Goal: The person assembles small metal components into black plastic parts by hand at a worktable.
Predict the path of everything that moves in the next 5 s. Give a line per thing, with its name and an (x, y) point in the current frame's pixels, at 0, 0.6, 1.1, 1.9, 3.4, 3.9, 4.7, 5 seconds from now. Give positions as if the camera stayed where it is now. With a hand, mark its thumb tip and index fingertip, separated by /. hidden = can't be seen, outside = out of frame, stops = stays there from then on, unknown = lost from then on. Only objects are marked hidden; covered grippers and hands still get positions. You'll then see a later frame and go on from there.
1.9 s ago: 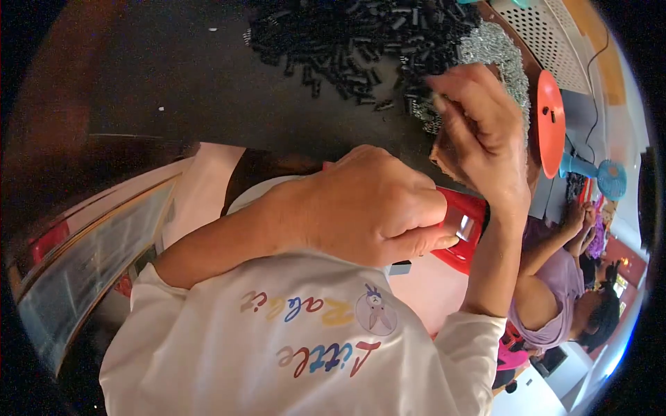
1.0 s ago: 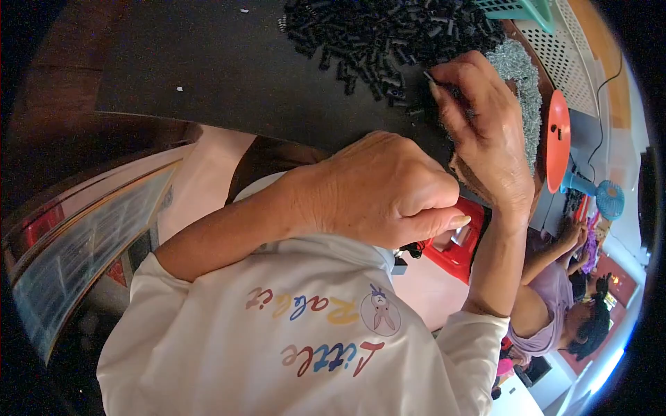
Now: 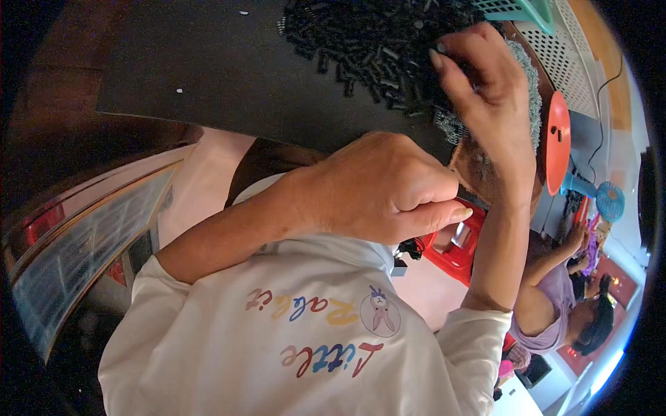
black plastic housing: (441, 48) (443, 178) (410, 194) (390, 181) (449, 176) (377, 109) (374, 86) (440, 129)
black plastic plunger: hidden hidden hidden hidden hidden hidden (439, 99) (469, 146)
left hand: (449, 219)/(412, 206) (436, 186)/(435, 175) (397, 179)/(393, 198) (381, 166)/(375, 178) (444, 156)/(429, 185) (349, 65)/(360, 119) (342, 46)/(349, 96) (420, 96)/(418, 139)
right hand: (443, 62)/(447, 49) (449, 196)/(466, 173) (402, 206)/(421, 194) (476, 108)/(479, 95) (442, 187)/(464, 164) (435, 97)/(438, 90) (434, 111)/(449, 107) (458, 152)/(480, 150)

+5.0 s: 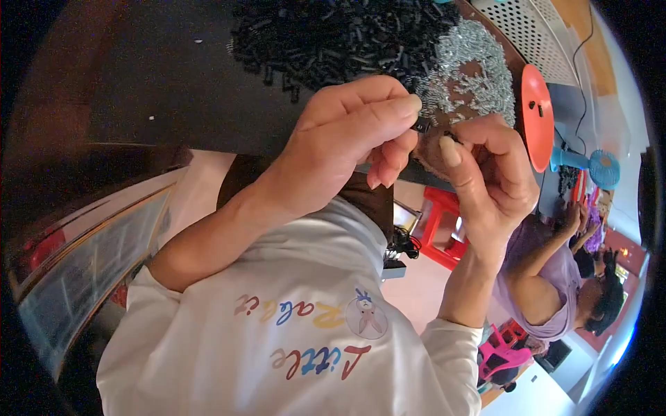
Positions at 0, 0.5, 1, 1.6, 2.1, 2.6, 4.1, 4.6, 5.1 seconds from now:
black plastic housing: (423, 124) (438, 147) (444, 152) (441, 157) (435, 159) (437, 163) (439, 165) (443, 175) (434, 182)
black plastic plunger: (451, 136) (451, 157) (447, 163) (447, 167) (448, 165) (448, 171) (449, 176) (448, 182) (442, 183)
left hand: (403, 98)/(406, 135) (421, 124)/(417, 151) (432, 133)/(423, 159) (434, 137)/(425, 162) (433, 136)/(421, 161) (440, 142)/(423, 165) (438, 140)/(426, 164) (441, 144)/(427, 169) (442, 148)/(417, 170)
right hand: (442, 144)/(460, 138) (449, 169)/(465, 163) (446, 173)/(461, 167) (443, 175)/(460, 169) (446, 175)/(463, 169) (445, 179)/(462, 175) (445, 185)/(466, 178) (438, 188)/(461, 184) (434, 190)/(453, 181)

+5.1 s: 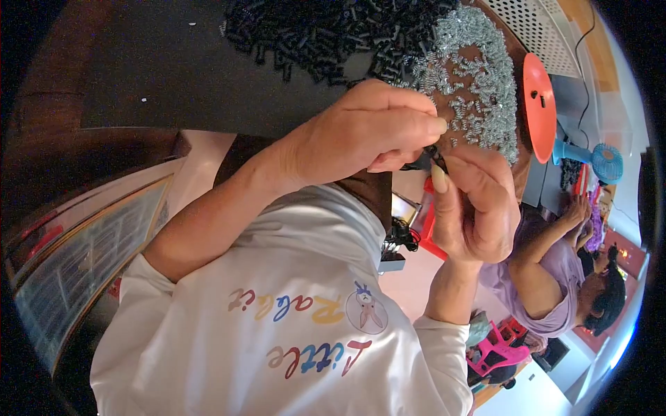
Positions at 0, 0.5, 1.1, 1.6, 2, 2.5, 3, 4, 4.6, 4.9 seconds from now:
black plastic housing: (432, 152) (445, 157) (437, 154) (431, 149) (505, 133) (525, 135) (537, 137) stops
black plastic housing: hidden hidden hidden hidden hidden hidden hidden (433, 112) (416, 125) (409, 132)
left hand: (441, 126)/(414, 149) (455, 130)/(427, 163) (460, 126)/(433, 158) (456, 114)/(437, 166) (448, 132)/(396, 168) (446, 159)/(400, 179) (441, 194)/(389, 179) (420, 94)/(401, 135) (403, 107)/(405, 126) (402, 112)/(398, 132)
right hand: (433, 171)/(453, 161) (431, 178)/(457, 134) (414, 160)/(455, 148) (406, 149)/(450, 151) (487, 140)/(510, 134) (538, 114)/(543, 103) (412, 55)/(398, 33) (431, 130)/(442, 113) (423, 140)/(434, 135) (493, 112)/(494, 103)

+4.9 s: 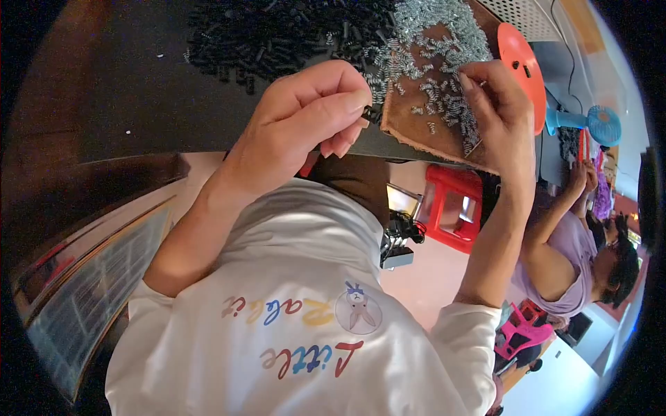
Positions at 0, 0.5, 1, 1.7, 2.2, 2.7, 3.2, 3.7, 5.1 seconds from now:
black plastic housing: (370, 113) (370, 116) (375, 116) (377, 117) (375, 118) (376, 120) (375, 121) (377, 103) (354, 154)
left hand: (359, 95)/(361, 115) (355, 100)/(354, 118) (362, 95)/(359, 118) (364, 99)/(362, 123) (361, 101)/(360, 123) (359, 101)/(361, 124) (361, 104)/(361, 124) (362, 86)/(365, 107) (340, 144)/(341, 155)
right hand: (468, 85)/(468, 76) (450, 71)/(442, 56) (462, 67)/(453, 51) (469, 47)/(465, 36) (478, 49)/(474, 38) (464, 64)/(457, 53) (456, 53)/(451, 41) (462, 47)/(468, 51) (372, 118)/(384, 110)

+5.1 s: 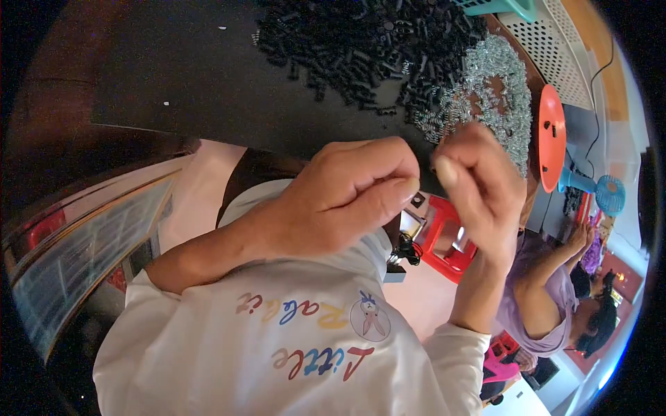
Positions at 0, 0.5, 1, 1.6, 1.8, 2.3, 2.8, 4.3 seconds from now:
black plastic housing: (417, 200) (415, 198) (412, 178) (445, 150) (450, 150) (450, 153) (453, 156) (456, 168)
black plastic plunger: hidden hidden (422, 89) (470, 151) (476, 161) (462, 163) (464, 165) (470, 181)
left hand: (410, 189)/(402, 195) (405, 189)/(396, 193) (401, 165)/(399, 176) (434, 133)/(435, 150) (442, 132)/(438, 148) (444, 134)/(441, 150) (447, 140)/(443, 155) (452, 153)/(445, 165)
right hand: (436, 166)/(447, 161) (422, 117)/(411, 95) (420, 104)/(430, 94) (477, 167)/(488, 153) (476, 177)/(491, 163) (467, 179)/(478, 171) (465, 177)/(477, 172) (467, 187)/(483, 180)

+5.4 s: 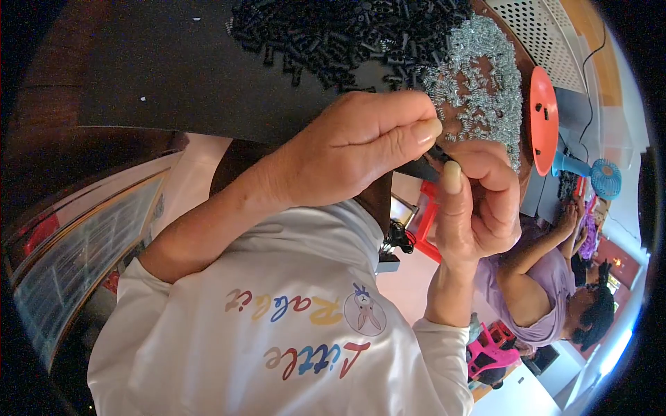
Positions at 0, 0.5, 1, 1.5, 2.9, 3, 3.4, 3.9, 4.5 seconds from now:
black plastic housing: (435, 152) (439, 158) (428, 154) (423, 140) (538, 155) stops
black plastic plunger: (445, 159) (442, 173) (432, 162) (422, 151) hidden hidden hidden hidden hidden
black plastic housing: hidden hidden hidden hidden hidden hidden hidden (440, 110) (442, 153)
left hand: (432, 133)/(417, 150) (444, 142)/(422, 159) (440, 128)/(406, 154) (443, 111)/(407, 157) (404, 238)/(354, 220) (411, 212)/(358, 194) (414, 179)/(359, 173) (420, 92)/(412, 130) (429, 139)/(428, 152)
right hand: (439, 165)/(459, 162) (419, 186)/(443, 113) (405, 164)/(438, 145) (399, 155)/(439, 144) (420, 74)/(422, 62) (409, 74)/(413, 58) (403, 66)/(404, 50) (435, 116)/(462, 89) (437, 165)/(462, 148)

